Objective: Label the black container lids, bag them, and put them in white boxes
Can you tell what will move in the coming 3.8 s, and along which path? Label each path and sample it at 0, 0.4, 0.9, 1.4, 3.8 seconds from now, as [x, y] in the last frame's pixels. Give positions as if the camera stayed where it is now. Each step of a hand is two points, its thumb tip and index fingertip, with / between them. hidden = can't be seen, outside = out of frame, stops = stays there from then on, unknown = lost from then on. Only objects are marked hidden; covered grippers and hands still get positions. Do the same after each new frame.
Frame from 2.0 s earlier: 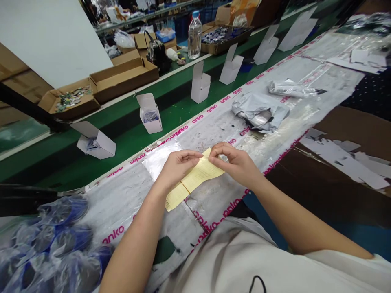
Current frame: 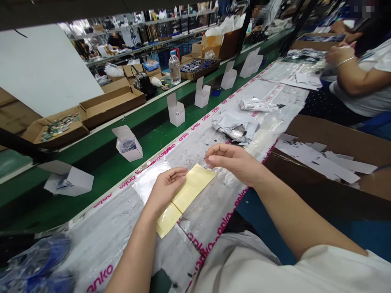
left hand: [189, 177]/[188, 170] [177, 166]/[173, 164] [178, 165]/[172, 163] [178, 165]/[172, 163] [129, 167]/[125, 168]
right hand: [210, 158]/[209, 158] [247, 161]/[255, 164] [253, 163]/[261, 163] [258, 151]/[269, 149] [149, 133]/[147, 120]

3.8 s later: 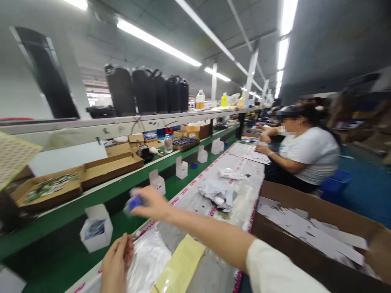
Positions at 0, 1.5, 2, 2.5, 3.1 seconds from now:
bagged blue and black lid: [133, 203] [146, 195] stops
bagged blue and black lid: hidden hidden hidden [128, 229] [171, 171]
left hand: [118, 237]/[114, 238] [134, 233]/[134, 244] [131, 237]/[131, 247] [131, 231]/[133, 242] [131, 234]/[136, 241]
right hand: [146, 199]/[146, 187] [140, 201]/[142, 197] unknown

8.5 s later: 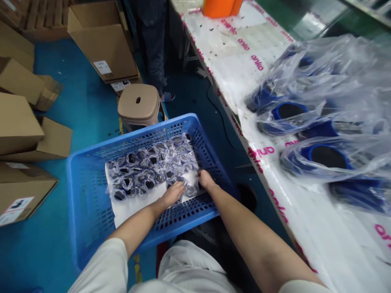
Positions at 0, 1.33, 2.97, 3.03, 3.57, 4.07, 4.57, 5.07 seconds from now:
bunch of bagged blue lids: [195, 171] [188, 157] [190, 157] [190, 157] [190, 158] [190, 159] [191, 160] [194, 168]
left hand: [185, 190]/[185, 192] [185, 188]/[188, 182] [183, 185]/[186, 185] [183, 186]/[186, 185] [183, 185]/[186, 186] [183, 185]/[186, 186] [183, 185]/[186, 186] [181, 184]/[179, 187]
right hand: [191, 174]/[193, 171] [185, 157]/[187, 155] [188, 154]/[189, 153] [187, 154]/[189, 154] unknown

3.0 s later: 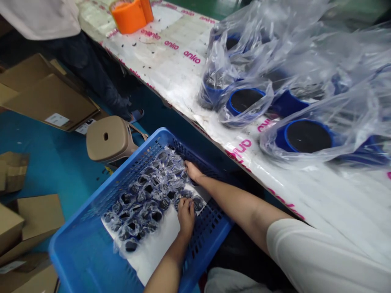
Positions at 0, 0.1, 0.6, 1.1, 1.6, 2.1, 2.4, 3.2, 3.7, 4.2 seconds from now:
bunch of bagged blue lids: [189, 201] [189, 201] [188, 202] [188, 202] [188, 202] [189, 212] [188, 224] hidden hidden hidden
bunch of bagged blue lids: [183, 169] [183, 169] [184, 170] [184, 171] [185, 172] [191, 179] [196, 190] hidden hidden outside
left hand: [190, 202]/[193, 199] [191, 203]/[193, 200] [190, 203]/[194, 201] [189, 203]/[193, 201] [189, 203]/[193, 202] [187, 203]/[187, 206] [184, 211]/[183, 215] unknown

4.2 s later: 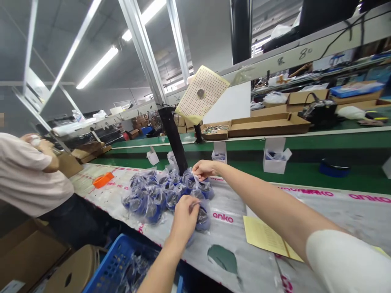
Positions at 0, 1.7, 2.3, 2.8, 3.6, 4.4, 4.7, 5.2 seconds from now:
yellow label sheet: [272, 238] [272, 238] [272, 238] [272, 238] [272, 238] [313, 221] [314, 223] [316, 228]
bunch of bagged blue lids: [199, 219] [202, 208] stops
black and blue round lid: [334, 168] hidden [314, 164] [308, 166] [298, 201] [293, 202] stops
left hand: [195, 204]/[199, 201] [227, 205]/[226, 203] [285, 209]/[289, 211] [283, 211]/[290, 214] [280, 201]/[286, 201] [341, 243]/[347, 220] [327, 231]/[350, 225] [336, 234]/[356, 241]
right hand: [189, 173]/[191, 176] [337, 172]/[337, 174] [315, 169]/[317, 157] [300, 171]/[309, 159] [297, 212]/[309, 203] [378, 252]/[346, 231] [369, 255]/[354, 238] [363, 248]/[356, 243]

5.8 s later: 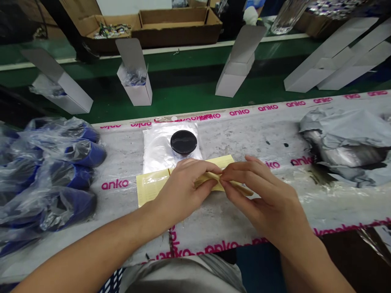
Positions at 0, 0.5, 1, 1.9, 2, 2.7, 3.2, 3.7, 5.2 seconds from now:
yellow label sheet: [189, 181] [188, 182] [182, 185] stops
black and blue round lid: [183, 143] [183, 143] [183, 143] [186, 151] [186, 151] [185, 152] stops
left hand: [213, 179]/[221, 175] [213, 177]/[221, 170] [188, 155]/[183, 119] [183, 161]/[188, 132] [184, 161]/[188, 133] [187, 160]/[190, 134] [185, 158]/[189, 134] [182, 161]/[190, 136] [178, 161]/[188, 135]
right hand: [227, 181]/[222, 184] [230, 180]/[224, 181] [252, 152]/[251, 149] [198, 158]/[190, 156] [199, 159]/[190, 157] [197, 162]/[185, 158] [195, 166]/[184, 158] [194, 169]/[184, 159] [194, 170]/[186, 160]

